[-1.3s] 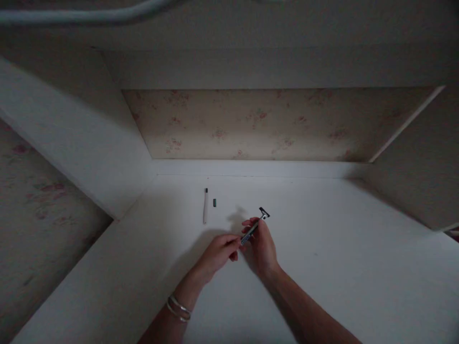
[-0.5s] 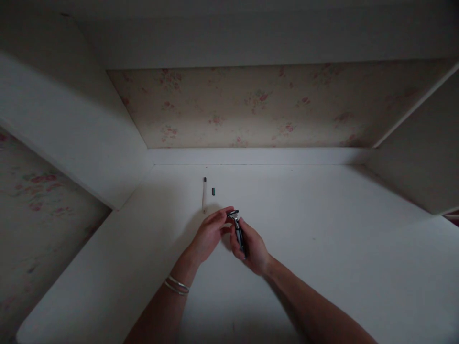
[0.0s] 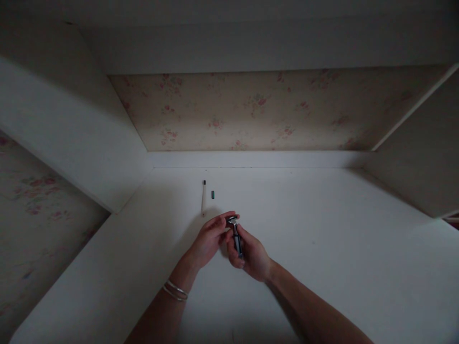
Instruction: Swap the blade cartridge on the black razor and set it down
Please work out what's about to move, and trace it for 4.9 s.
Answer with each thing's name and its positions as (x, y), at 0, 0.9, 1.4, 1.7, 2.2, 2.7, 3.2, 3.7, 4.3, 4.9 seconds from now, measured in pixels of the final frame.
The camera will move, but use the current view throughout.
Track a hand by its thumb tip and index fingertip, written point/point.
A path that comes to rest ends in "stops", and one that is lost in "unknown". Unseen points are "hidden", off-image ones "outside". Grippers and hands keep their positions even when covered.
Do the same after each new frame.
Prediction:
black razor handle: (238, 240) (238, 239) (240, 237) (241, 238) (242, 238) (244, 235) (246, 228) (245, 214) (254, 209) (253, 211)
left hand: (226, 219)/(234, 214) (229, 222)/(238, 218) (230, 225)/(235, 217) (229, 224)/(235, 217) (230, 225)/(235, 218) (228, 221)/(232, 214) (230, 223)/(232, 213) (232, 224)/(232, 213) (235, 226)/(233, 213) (236, 228)/(235, 214)
right hand: (237, 224)/(227, 240) (238, 224)/(230, 241) (239, 224)/(238, 243) (239, 223)/(239, 242) (239, 223)/(239, 242) (242, 220)/(241, 239) (249, 221)/(238, 222) (247, 216)/(246, 208) (253, 211)/(252, 209) (251, 211)/(250, 206)

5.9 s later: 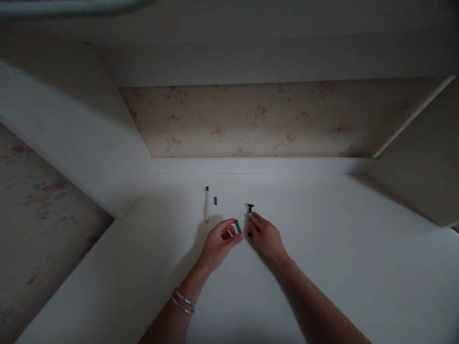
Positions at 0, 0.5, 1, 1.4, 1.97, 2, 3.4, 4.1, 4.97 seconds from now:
black razor handle: (250, 218) (251, 216) (251, 216) (250, 215) (250, 215) (250, 215) (256, 207) (253, 208) (253, 210)
green blade cartridge: (237, 226) (236, 225) (235, 225) (238, 228) (242, 231) (241, 231) (228, 220) (224, 218) (217, 212)
left hand: (243, 234)/(237, 221) (241, 233)/(236, 220) (239, 231)/(233, 218) (242, 237)/(237, 222) (239, 231)/(240, 227) (237, 230)/(239, 228) (220, 219)/(224, 218) (217, 217)/(222, 217) (209, 214)/(214, 211)
right hand: (251, 222)/(246, 216) (251, 222)/(246, 215) (253, 220)/(247, 218) (244, 226)/(241, 232) (244, 226)/(244, 234) (244, 227)/(244, 234) (256, 212)/(255, 211) (255, 211)/(254, 208) unknown

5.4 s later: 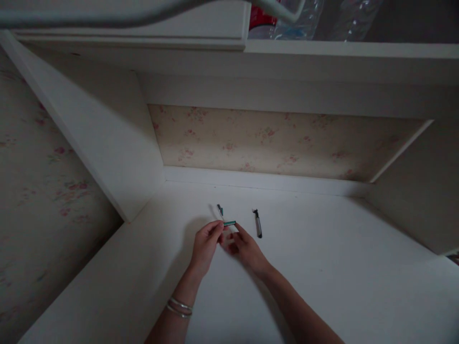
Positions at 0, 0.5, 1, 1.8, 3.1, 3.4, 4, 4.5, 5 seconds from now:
white toothbrush: (224, 222) (239, 234) (233, 237) (232, 241) (230, 241) (233, 239) (231, 240) (237, 237) (229, 241)
right hand: (234, 234)/(229, 226) (243, 250)/(236, 248) (241, 250)/(234, 253) (237, 256)/(231, 260) stops

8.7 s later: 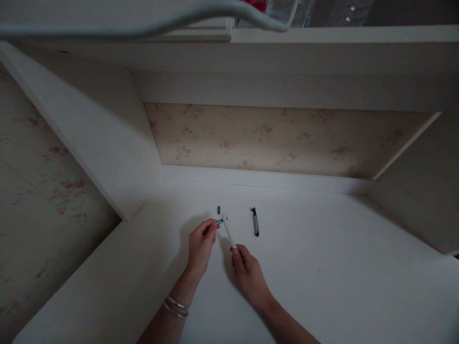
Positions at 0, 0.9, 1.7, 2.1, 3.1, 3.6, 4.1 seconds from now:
white toothbrush: (230, 236) (232, 235) (227, 238) (232, 235) (233, 235) (299, 221) (317, 228)
right hand: (234, 250)/(229, 257) (235, 248)/(230, 255) (234, 250)/(228, 256) (235, 248)/(230, 256) (238, 248)/(231, 250) (303, 234)/(300, 223) (320, 240)/(318, 232)

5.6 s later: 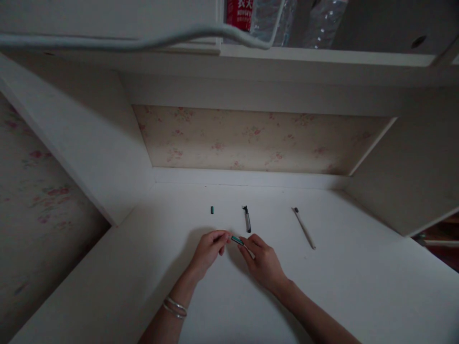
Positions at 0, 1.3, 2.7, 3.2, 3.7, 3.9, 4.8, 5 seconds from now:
black razor handle: (247, 220) (247, 220) (248, 213) (249, 238) (240, 253) (240, 255) (239, 262) (238, 263)
green blade cartridge: (237, 240) (311, 223) stops
green blade cartridge: (212, 209) (212, 209) hidden (219, 225) (222, 230) (223, 232) stops
left hand: (229, 235)/(232, 239) (229, 235)/(231, 238) (219, 211)/(220, 210) (212, 228)/(217, 223) (215, 232)/(218, 228) (216, 233)/(220, 230) stops
right hand: (243, 245)/(237, 239) (312, 227)/(313, 231) (246, 218)/(247, 213) (246, 227)/(241, 229) (238, 241)/(235, 257) (238, 244)/(237, 261) (236, 247)/(232, 263) (235, 247)/(232, 263)

